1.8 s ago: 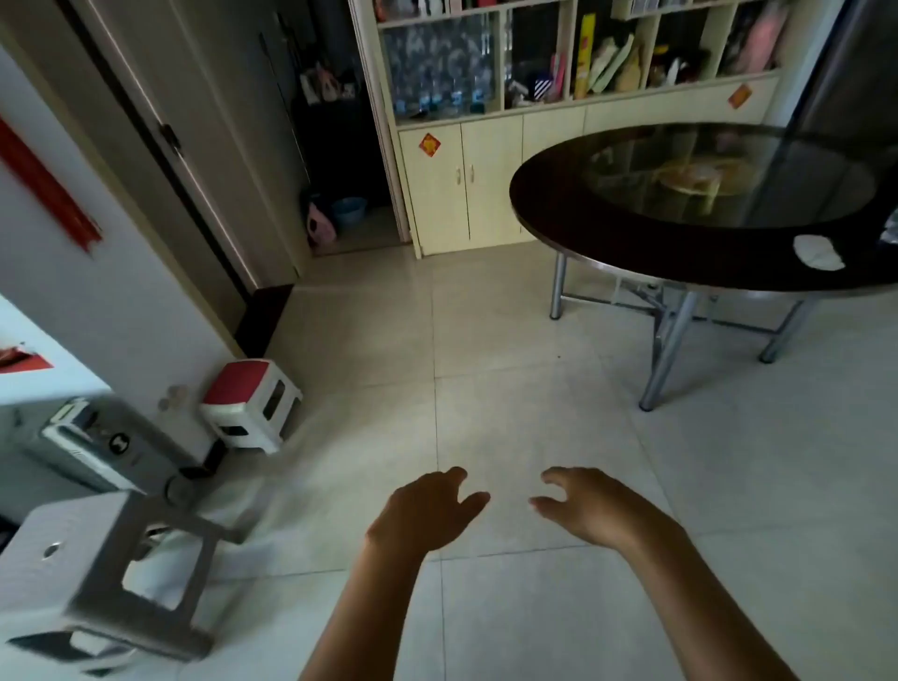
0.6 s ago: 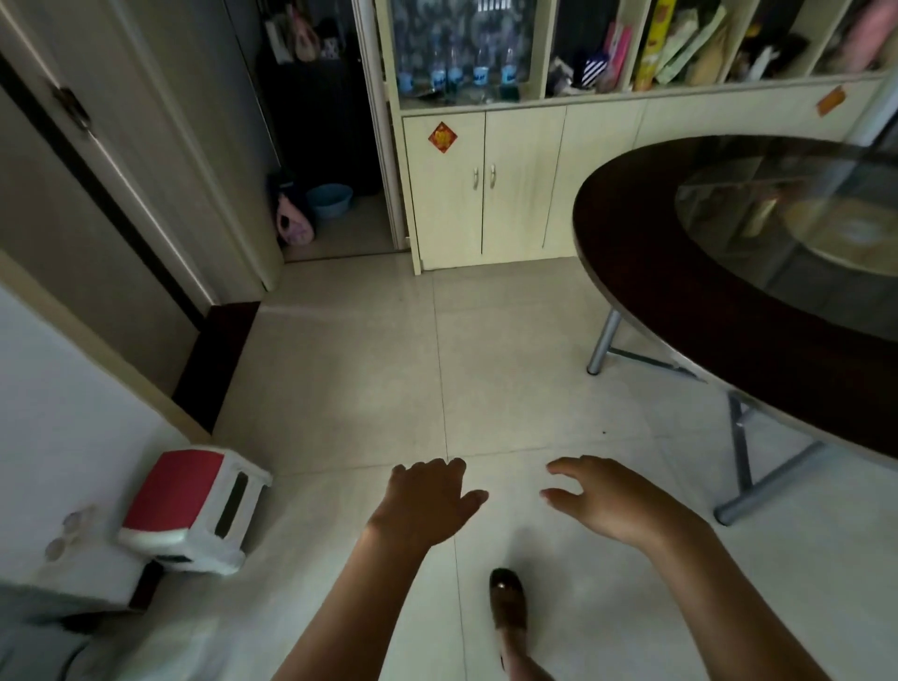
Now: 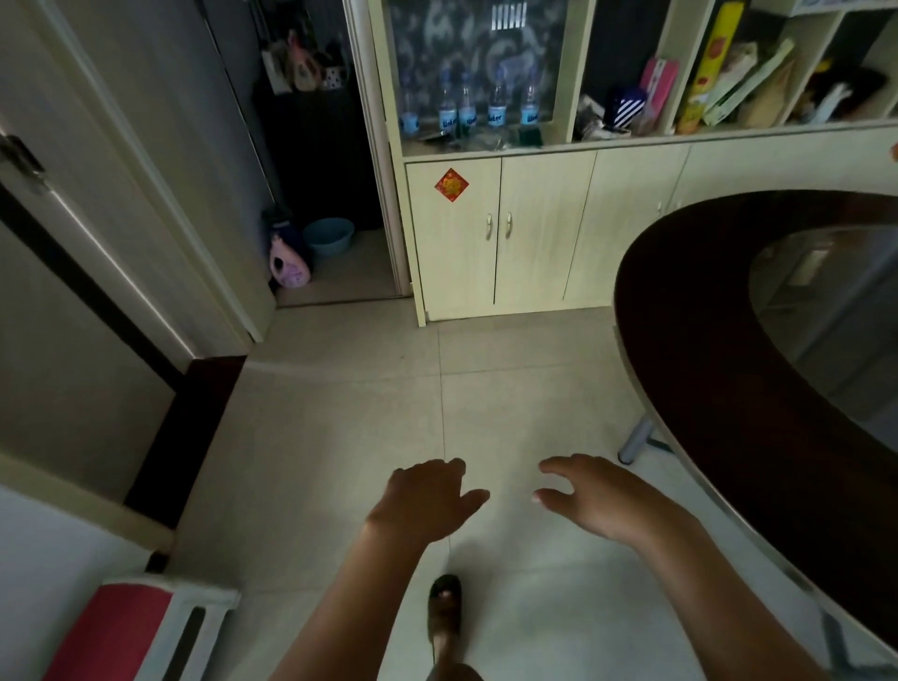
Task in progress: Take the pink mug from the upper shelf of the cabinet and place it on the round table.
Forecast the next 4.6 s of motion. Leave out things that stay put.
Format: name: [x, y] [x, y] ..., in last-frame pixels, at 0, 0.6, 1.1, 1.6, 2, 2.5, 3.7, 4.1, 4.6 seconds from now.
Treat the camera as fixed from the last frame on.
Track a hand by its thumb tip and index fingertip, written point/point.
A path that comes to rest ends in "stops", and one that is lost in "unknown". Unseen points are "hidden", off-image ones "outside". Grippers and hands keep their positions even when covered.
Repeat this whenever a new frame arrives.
left hand: [486, 484]/[459, 469] [483, 275]/[471, 272] [533, 178]/[521, 180] [563, 112]/[555, 114] [598, 37]/[593, 37] outside outside outside outside
right hand: [530, 485]/[534, 453] [507, 280]/[518, 273] [551, 179]/[558, 178] [576, 109]/[583, 108] [603, 31]/[608, 27] outside outside outside outside

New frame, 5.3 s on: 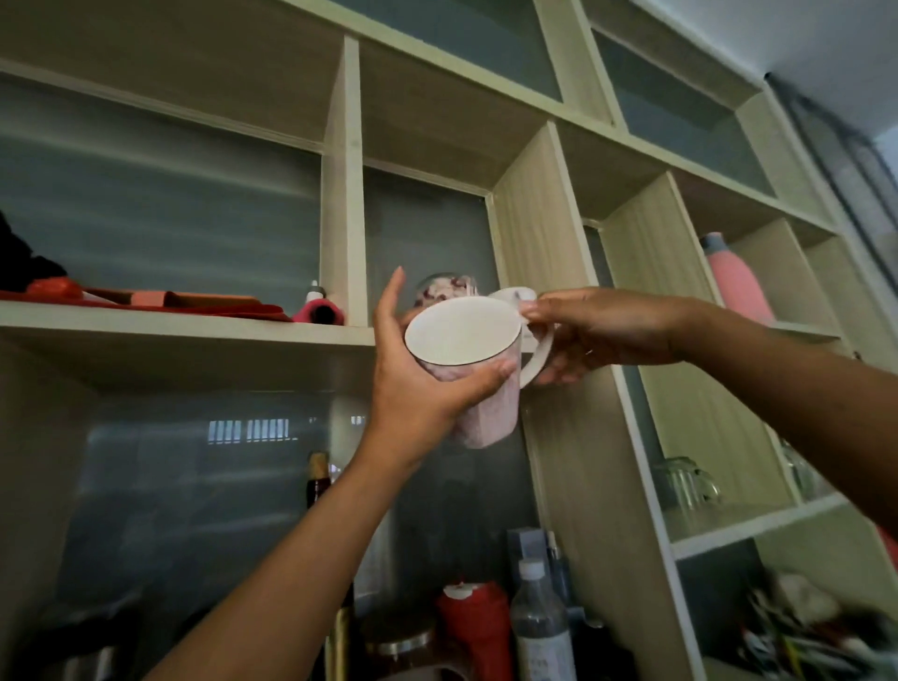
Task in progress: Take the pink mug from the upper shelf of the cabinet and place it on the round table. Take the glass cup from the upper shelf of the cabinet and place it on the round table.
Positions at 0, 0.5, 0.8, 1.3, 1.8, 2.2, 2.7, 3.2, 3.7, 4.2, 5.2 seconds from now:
pink patterned mug: [470, 368] outside outside hidden hidden hidden hidden hidden hidden hidden hidden
left hand: [516, 381]/[414, 274] outside/[588, 541] outside unknown
right hand: [524, 320]/[525, 349] [721, 646]/outside outside unknown

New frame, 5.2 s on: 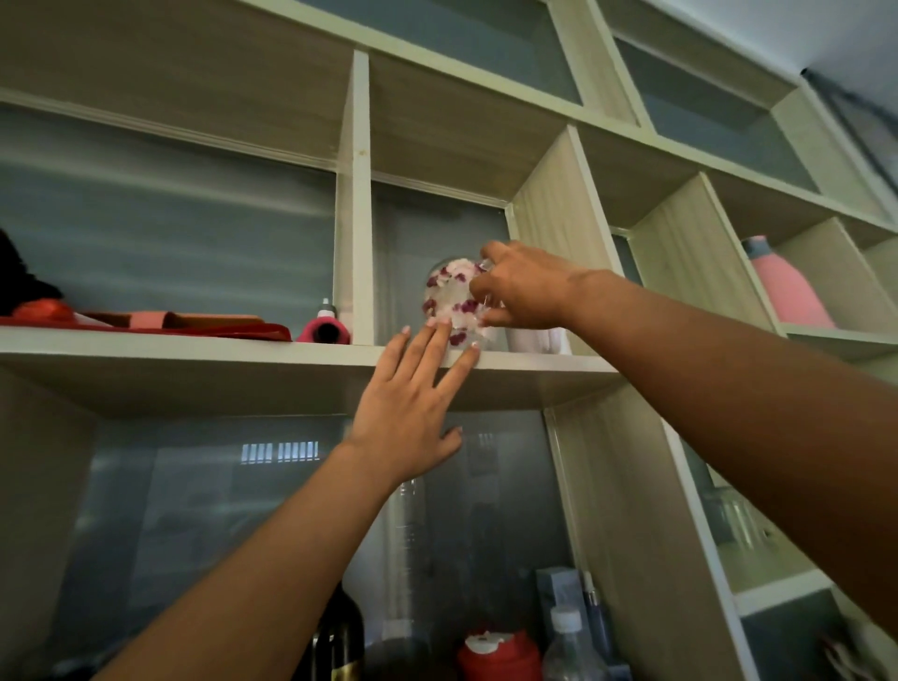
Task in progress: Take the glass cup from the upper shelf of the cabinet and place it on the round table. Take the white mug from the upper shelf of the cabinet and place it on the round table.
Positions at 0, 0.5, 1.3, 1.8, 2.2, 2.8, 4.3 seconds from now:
glass cup with flower pattern: [460, 302] [471, 255] [660, 578] outside hidden hidden hidden
left hand: [475, 421]/[479, 328] [511, 320]/[394, 233] [693, 630]/[627, 509] unknown
right hand: [478, 313]/[477, 295] [512, 229]/[522, 243] [750, 532]/[749, 563] unknown

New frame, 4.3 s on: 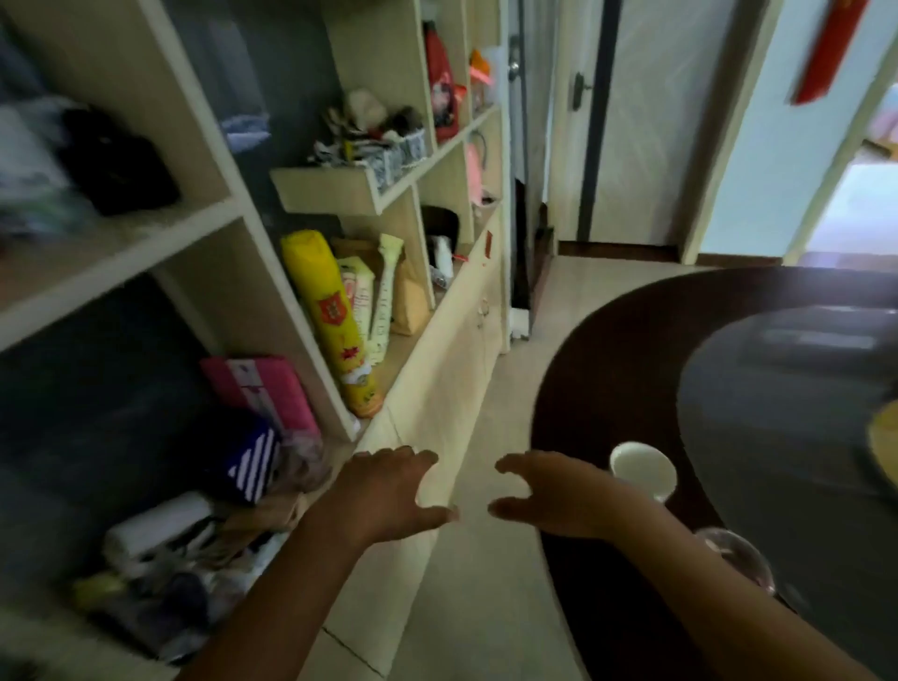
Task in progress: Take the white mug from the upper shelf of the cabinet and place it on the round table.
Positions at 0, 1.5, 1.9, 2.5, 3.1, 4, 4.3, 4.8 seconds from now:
white mug with red print: hidden hidden hidden hidden hidden [454, 370] [625, 529] outside

